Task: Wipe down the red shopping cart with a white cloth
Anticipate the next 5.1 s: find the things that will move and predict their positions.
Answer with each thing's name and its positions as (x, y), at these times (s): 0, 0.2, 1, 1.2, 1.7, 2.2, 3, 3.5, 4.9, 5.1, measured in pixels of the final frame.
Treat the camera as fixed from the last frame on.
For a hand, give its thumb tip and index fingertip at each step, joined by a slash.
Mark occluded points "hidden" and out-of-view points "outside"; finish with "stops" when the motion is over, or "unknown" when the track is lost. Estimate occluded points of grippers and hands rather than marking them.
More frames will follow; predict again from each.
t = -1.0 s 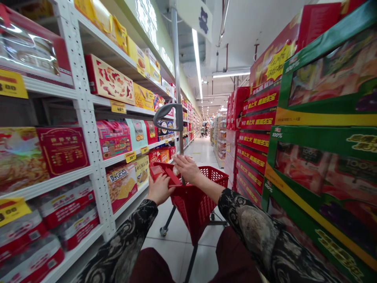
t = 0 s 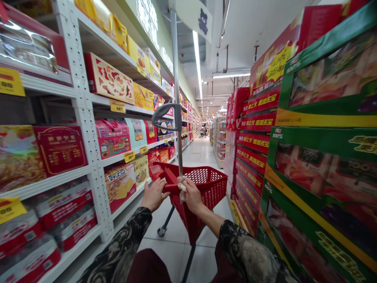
white cloth: (183, 189) (186, 191) (199, 187) (199, 184) (209, 187) (205, 184) (210, 180) (206, 180) (197, 180) (194, 180)
left hand: (168, 191)/(168, 184) (170, 191)/(170, 184) (189, 189)/(187, 179) (190, 188)/(188, 181) (189, 187)/(186, 178) (188, 188)/(186, 179) (187, 193)/(186, 179) (186, 195)/(186, 180) (189, 188)/(190, 174) (191, 184)/(196, 170)
right hand: (185, 188)/(180, 181) (189, 187)/(185, 180) (203, 184)/(199, 178) (203, 182)/(198, 177) (212, 185)/(207, 180) (209, 185)/(205, 180) (212, 179)/(210, 178) (211, 181)/(207, 177) (202, 183)/(198, 175) (195, 181)/(191, 171)

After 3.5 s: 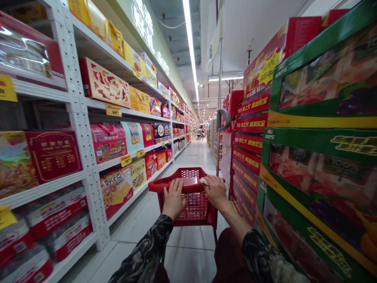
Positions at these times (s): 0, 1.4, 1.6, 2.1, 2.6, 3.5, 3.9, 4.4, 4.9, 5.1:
white cloth: (203, 182) (194, 182) (191, 182) (186, 177) (182, 178) (185, 186) (194, 182) (187, 182) (182, 182) (191, 183)
left hand: (183, 198)/(183, 182) (186, 190)/(186, 177) (188, 186)/(193, 172) (193, 171)/(190, 169) (182, 174)/(177, 171) (204, 185)/(205, 178) (196, 185)/(193, 179) (188, 187)/(185, 178) (183, 188)/(180, 178) (191, 191)/(189, 180)
right hand: (207, 183)/(204, 179) (199, 185)/(195, 177) (192, 183)/(187, 173) (187, 174)/(190, 170) (192, 176)/(186, 171) (208, 182)/(204, 173) (211, 183)/(209, 175) (209, 187)/(208, 179) (205, 187)/(204, 181) (202, 188)/(200, 180)

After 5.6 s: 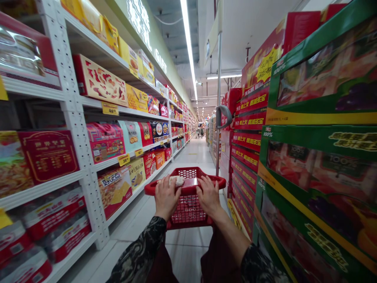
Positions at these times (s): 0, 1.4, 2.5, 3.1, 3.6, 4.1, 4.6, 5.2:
white cloth: (178, 182) (185, 178) (204, 178) (192, 178) (186, 178) (174, 178) (171, 177) (174, 176)
left hand: (179, 187)/(176, 178) (187, 185)/(185, 176) (202, 187)/(203, 176) (190, 188)/(191, 176) (184, 190)/(184, 176) (174, 190)/(173, 177) (170, 189)/(169, 176) (172, 188)/(172, 175)
right hand: (198, 186)/(197, 179) (204, 187)/(201, 176) (218, 183)/(217, 167) (204, 183)/(201, 169) (198, 184)/(195, 174) (197, 184)/(195, 174) (198, 184)/(196, 174) (200, 185)/(196, 174)

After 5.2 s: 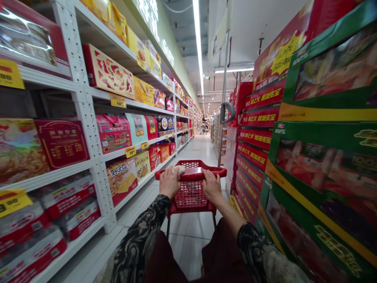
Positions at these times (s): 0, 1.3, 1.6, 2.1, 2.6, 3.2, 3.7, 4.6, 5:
red shopping cart: (191, 186) (195, 187) (196, 187) (195, 188) (193, 189) (187, 189) (182, 188) (179, 192) (179, 194)
white cloth: (180, 170) (179, 174) (197, 174) (182, 176) (199, 178) (197, 178) (214, 178) (198, 180) (191, 182)
left hand: (178, 181)/(178, 169) (183, 183)/(179, 171) (198, 187)/(197, 174) (188, 179)/(182, 178) (201, 187)/(198, 177) (198, 178)/(199, 180) (213, 186)/(213, 177) (198, 185)/(198, 178) (190, 186)/(190, 180)
right hand: (205, 180)/(202, 169) (205, 179)/(200, 170) (204, 180)/(199, 171) (204, 180)/(200, 171) (212, 175)/(208, 170) (211, 175)/(206, 172) (219, 176)/(213, 169) (209, 180)/(205, 173) (208, 182)/(204, 177)

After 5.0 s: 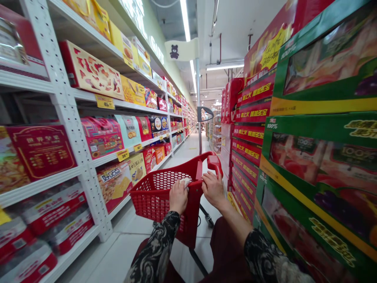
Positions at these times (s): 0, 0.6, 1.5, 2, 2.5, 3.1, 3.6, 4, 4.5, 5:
white cloth: (186, 182) (195, 179) (185, 188) (168, 193) (162, 194) (178, 189) (190, 186) (179, 190) (193, 186) (202, 177)
left hand: (185, 187)/(185, 181) (195, 187)/(194, 179) (185, 199)/(185, 186) (169, 206)/(168, 192) (163, 206)/(162, 193) (177, 204)/(177, 188) (191, 204)/(189, 186) (180, 202)/(178, 188) (194, 196)/(192, 177) (186, 204)/(185, 186)
right hand: (204, 182)/(199, 177) (210, 181)/(204, 176) (209, 181)/(205, 179) (202, 187)/(199, 183) (200, 190)/(195, 185) (199, 190)/(195, 185) (199, 191)/(196, 185) (199, 191)/(195, 184) (194, 189)/(192, 179) (208, 174)/(201, 165)

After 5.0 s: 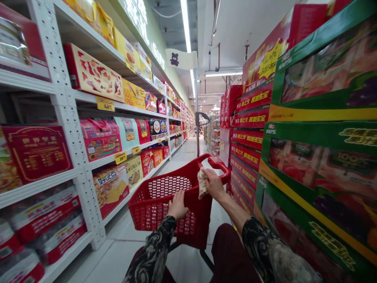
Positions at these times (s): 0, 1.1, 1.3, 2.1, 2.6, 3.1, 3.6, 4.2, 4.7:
red shopping cart: (176, 201) (181, 186) (181, 184) (182, 182) (183, 182) (186, 183) (193, 182) (190, 181) (189, 180)
white cloth: (203, 181) (218, 163) (208, 166) (207, 167) hidden hidden hidden hidden (218, 162)
left hand: (186, 209)/(185, 191) (181, 200)/(176, 186) (184, 197)/(178, 184) (161, 200)/(157, 191) (158, 203)/(156, 193) (158, 205)/(158, 193) (159, 205)/(154, 191) (162, 201)/(160, 190) (173, 196)/(171, 185)
right hand: (208, 178)/(201, 169) (215, 166)/(214, 164) (207, 170)/(205, 167) (208, 168)/(206, 166) (176, 184)/(175, 183) (183, 183)/(181, 183) (157, 193)/(155, 191) (185, 181)/(183, 181) (217, 164)/(215, 161)

